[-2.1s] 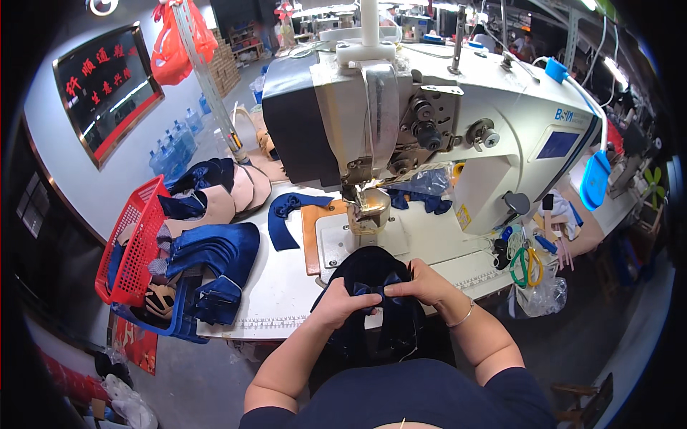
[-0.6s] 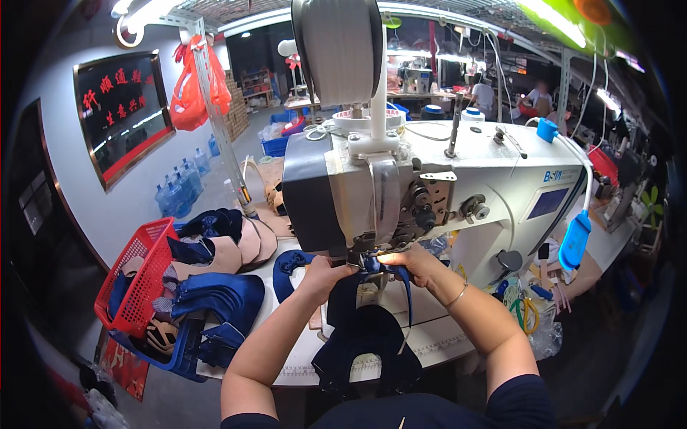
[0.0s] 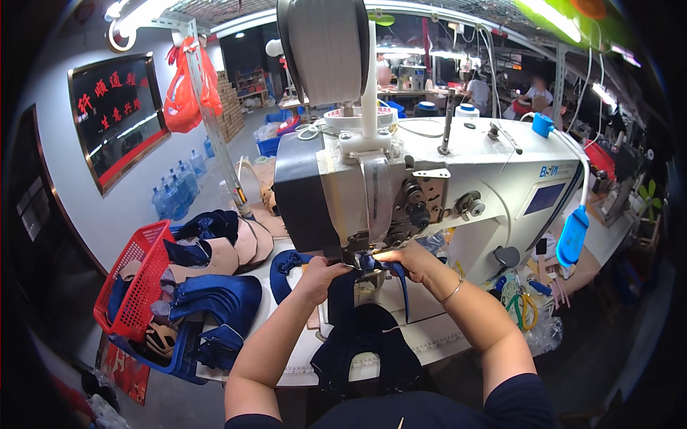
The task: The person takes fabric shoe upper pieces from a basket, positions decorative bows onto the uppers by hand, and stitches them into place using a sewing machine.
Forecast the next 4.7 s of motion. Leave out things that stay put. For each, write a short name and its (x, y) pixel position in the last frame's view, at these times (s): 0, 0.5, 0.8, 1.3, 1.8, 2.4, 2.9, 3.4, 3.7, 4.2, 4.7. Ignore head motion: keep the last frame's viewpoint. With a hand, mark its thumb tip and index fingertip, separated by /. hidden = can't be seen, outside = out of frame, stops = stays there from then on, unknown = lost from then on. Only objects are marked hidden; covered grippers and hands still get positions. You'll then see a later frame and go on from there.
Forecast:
navy shoe upper with bow: (365, 267) (372, 294) (374, 306) (370, 313) (367, 315) (362, 313) (359, 297) (357, 273) (358, 274) (366, 268) (346, 323)
small thread snips: hidden (408, 279) (411, 287) (415, 299) (394, 332) (388, 330) (396, 300) (384, 265) (386, 267) hidden hidden
left hand: (350, 267)/(354, 254) (359, 299)/(366, 286) (369, 319)/(370, 309) (366, 323)/(366, 318) (368, 325)/(366, 319) (365, 327)/(362, 317) (352, 304)/(352, 295) (343, 265)/(347, 267) (343, 264)/(346, 265) (343, 263)/(344, 263) (327, 333)/(328, 320)
right hand: (376, 258)/(372, 247) (383, 291)/(378, 285) (383, 313)/(381, 300) (394, 304)/(401, 297) (387, 320)/(394, 316) (375, 328)/(372, 321) (377, 302)/(385, 278) (373, 266)/(370, 258) (374, 267)/(370, 257) (394, 266)/(391, 261) (452, 289)/(440, 291)

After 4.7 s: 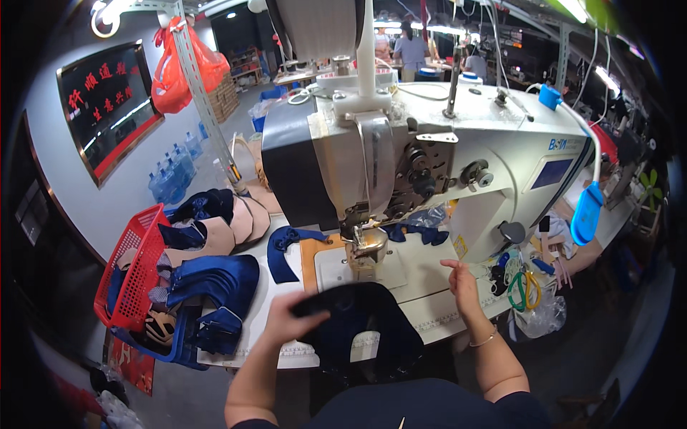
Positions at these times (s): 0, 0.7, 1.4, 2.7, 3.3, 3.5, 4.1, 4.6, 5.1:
navy shoe upper with bow: (343, 300) (350, 324) (347, 323) (336, 309) (280, 240) stops
navy satin bow: hidden hidden hidden hidden hidden hidden (424, 285) (443, 304) (448, 305)
small thread snips: hidden (361, 323) (347, 334) hidden hidden hidden hidden hidden hidden
stack of navy and beige shoe uppers: (201, 230) (201, 230) (201, 230) (201, 230) (201, 230) (201, 230) (201, 230) (202, 232) (208, 213)
left hand: (325, 311)/(325, 298) (340, 355)/(342, 341) (341, 355)/(341, 345) (319, 316)/(314, 303) (342, 292)/(330, 271) (367, 324)/(356, 297) (384, 319)/(378, 296) (218, 243)/(207, 239) (193, 205)/(202, 207)
right hand: (453, 263)/(440, 265) (367, 327)/(375, 324) (357, 340)/(362, 335) (378, 314)/(377, 293) (425, 273)/(426, 276) (400, 236)/(411, 236) (435, 291)/(435, 283) (453, 313)/(452, 306) (458, 317)/(459, 308)

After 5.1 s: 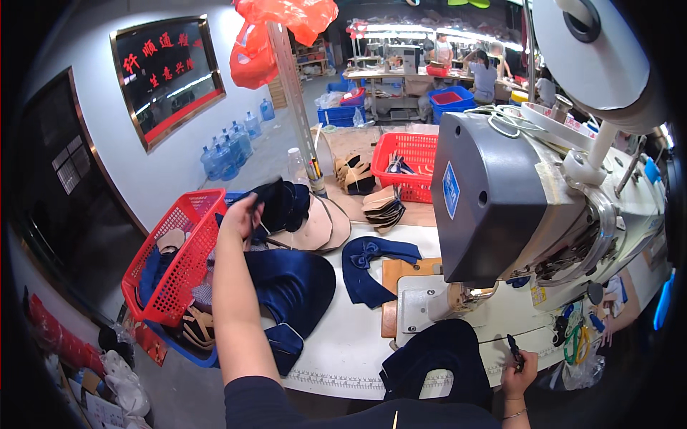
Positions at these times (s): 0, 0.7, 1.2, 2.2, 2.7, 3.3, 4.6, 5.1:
navy satin bow: (514, 351) (505, 338) stops
stack of navy and beige shoe uppers: (277, 207) (275, 204) (312, 280) (357, 353) (351, 358) (350, 355) (345, 350) (338, 351)
left hand: (259, 194)/(269, 199) (275, 219)/(251, 187) (356, 313)/(311, 279) (366, 382)/(350, 338) (361, 393)/(351, 345) (341, 387)/(359, 349) (370, 364)/(357, 337) (396, 352)/(327, 327)
right hand: (518, 363)/(522, 355) (499, 358)/(518, 341) (448, 356)/(450, 336) (410, 349)/(408, 349) (407, 354)/(406, 352) (398, 360)/(398, 353) (407, 370)/(431, 353) (378, 359)/(407, 326)

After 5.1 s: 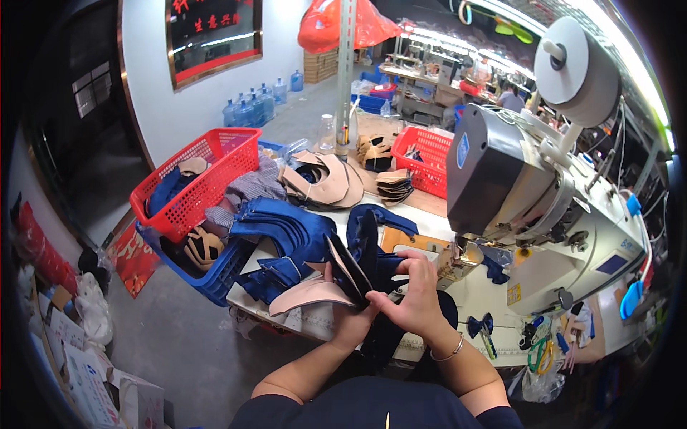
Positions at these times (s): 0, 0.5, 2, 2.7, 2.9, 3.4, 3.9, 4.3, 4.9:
navy satin bow: (480, 325) (480, 325) (480, 325) (474, 314) (470, 316) (469, 318) (467, 322) (472, 291) (437, 316)
stack of navy and beige shoe uppers: (343, 273) (331, 244) (208, 159) stops
left hand: (387, 296)/(330, 263) (355, 260)/(314, 211) (267, 154)/(259, 136) (397, 325)/(394, 297) (398, 323)/(393, 300) (398, 321)/(395, 299) (402, 330)/(403, 305) (431, 319)/(430, 297) (439, 321)/(440, 309)
right hand: (372, 296)/(403, 271) (428, 317)/(441, 302) (478, 346)/(485, 340) (467, 316)/(473, 307) (481, 314)/(484, 306) (474, 312)/(476, 301) (465, 315)/(467, 298) (484, 286)/(491, 278) (445, 317)/(444, 318)

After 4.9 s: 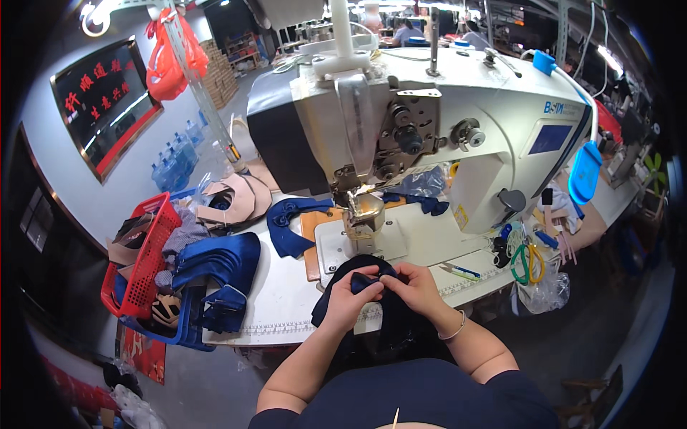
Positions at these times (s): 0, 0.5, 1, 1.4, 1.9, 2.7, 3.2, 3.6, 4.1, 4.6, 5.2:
navy satin bow: (374, 281) (430, 265) (428, 258) (412, 269) (375, 286) (373, 290) (372, 291) (372, 293) (374, 297) (370, 282) (367, 274)
left hand: (378, 285)/(376, 272) (358, 287)/(337, 258) (358, 294)/(339, 270) (355, 287)/(342, 261) (354, 272)/(366, 281) (348, 270)/(368, 279) (364, 292)/(368, 284) (364, 294)/(367, 283) (367, 298)/(370, 288) (355, 283)/(346, 277) (365, 287)/(363, 282)
right hand: (384, 278)/(386, 278) (440, 262)/(437, 265) (439, 258)/(436, 261) (425, 265)/(420, 267) (387, 279)/(390, 279) (384, 284)/(392, 284) (381, 290)/(378, 277) (381, 289)/(377, 278) (382, 295)/(378, 287) (378, 286)/(386, 278) (373, 278)/(376, 270)

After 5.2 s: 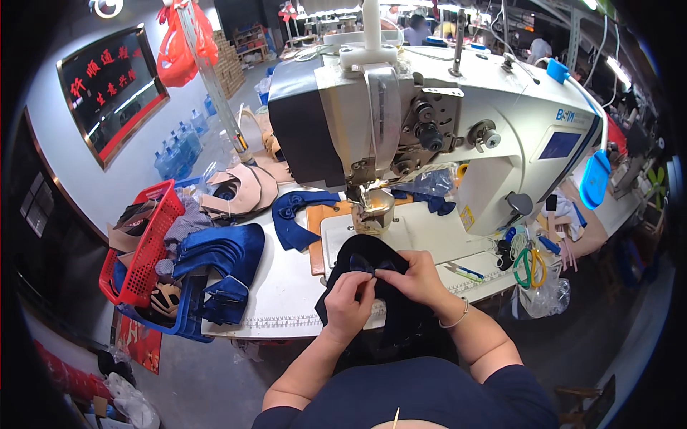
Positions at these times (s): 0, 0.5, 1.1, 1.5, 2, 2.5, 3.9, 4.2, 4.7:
navy velvet shoe upper: (368, 255) (370, 261) (380, 251) (386, 211) (378, 207) (378, 206) (373, 251) (370, 254) (368, 247)
navy satin bow: (374, 270) (371, 281) (382, 270) (384, 227) (377, 206) (376, 203) (375, 266) (372, 272) (371, 264)
left hand: (372, 283)/(370, 278) (369, 283)/(358, 261) (369, 274)/(365, 262) (367, 228)/(365, 220) (357, 209)/(361, 197) (356, 207)/(361, 197) (368, 271)/(365, 259) stops
right hand: (380, 275)/(383, 267) (378, 280)/(373, 272) (389, 267)/(386, 258) (394, 221)/(389, 217) (385, 198)/(380, 187) (384, 196)/(381, 187) (385, 264)/(388, 255) (382, 268)/(385, 258) (389, 258)/(398, 256)

